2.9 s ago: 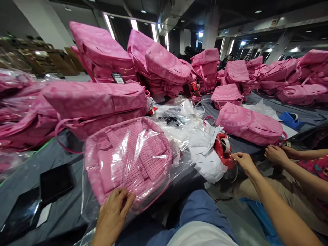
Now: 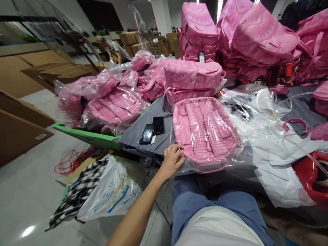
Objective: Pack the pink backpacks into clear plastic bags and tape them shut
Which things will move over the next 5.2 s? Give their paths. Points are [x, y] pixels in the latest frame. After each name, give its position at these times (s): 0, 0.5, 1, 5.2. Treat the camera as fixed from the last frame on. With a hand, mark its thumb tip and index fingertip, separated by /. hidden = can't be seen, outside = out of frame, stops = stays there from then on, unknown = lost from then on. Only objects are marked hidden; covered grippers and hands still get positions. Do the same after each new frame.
pink patterned backpack: [193, 74] [193, 74] [193, 74] [213, 125]

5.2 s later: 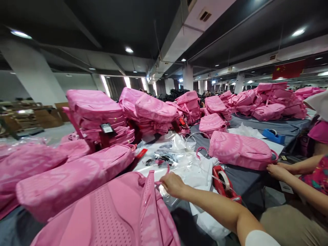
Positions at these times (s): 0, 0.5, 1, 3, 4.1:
pink patterned backpack: [110, 217] outside outside outside outside
right hand: [157, 189]/[156, 191] outside outside outside [125, 189]/[131, 182]

